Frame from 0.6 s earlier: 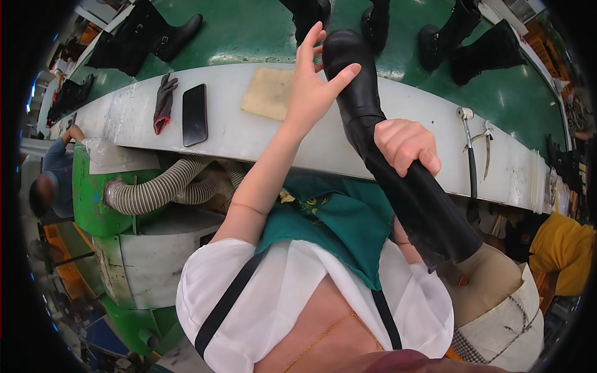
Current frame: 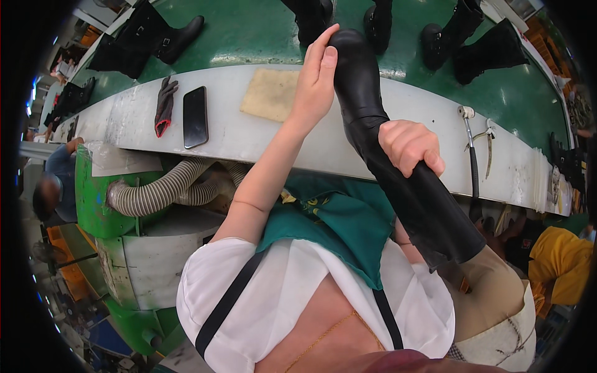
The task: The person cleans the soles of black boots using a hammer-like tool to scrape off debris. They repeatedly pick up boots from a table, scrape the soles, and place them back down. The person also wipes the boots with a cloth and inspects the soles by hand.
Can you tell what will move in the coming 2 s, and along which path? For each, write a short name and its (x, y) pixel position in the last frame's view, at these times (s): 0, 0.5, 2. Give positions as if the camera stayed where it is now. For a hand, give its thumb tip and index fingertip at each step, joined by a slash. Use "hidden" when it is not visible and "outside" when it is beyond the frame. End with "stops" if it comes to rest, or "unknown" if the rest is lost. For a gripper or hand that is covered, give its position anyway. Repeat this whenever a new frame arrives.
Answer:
tall black leather boot: (390, 149) (398, 147) (336, 86)
left hand: (332, 49)/(336, 29) (346, 88)/(350, 74) (356, 133)/(351, 116)
right hand: (422, 179)/(413, 172) (458, 156)/(425, 167) (380, 72)/(364, 67)

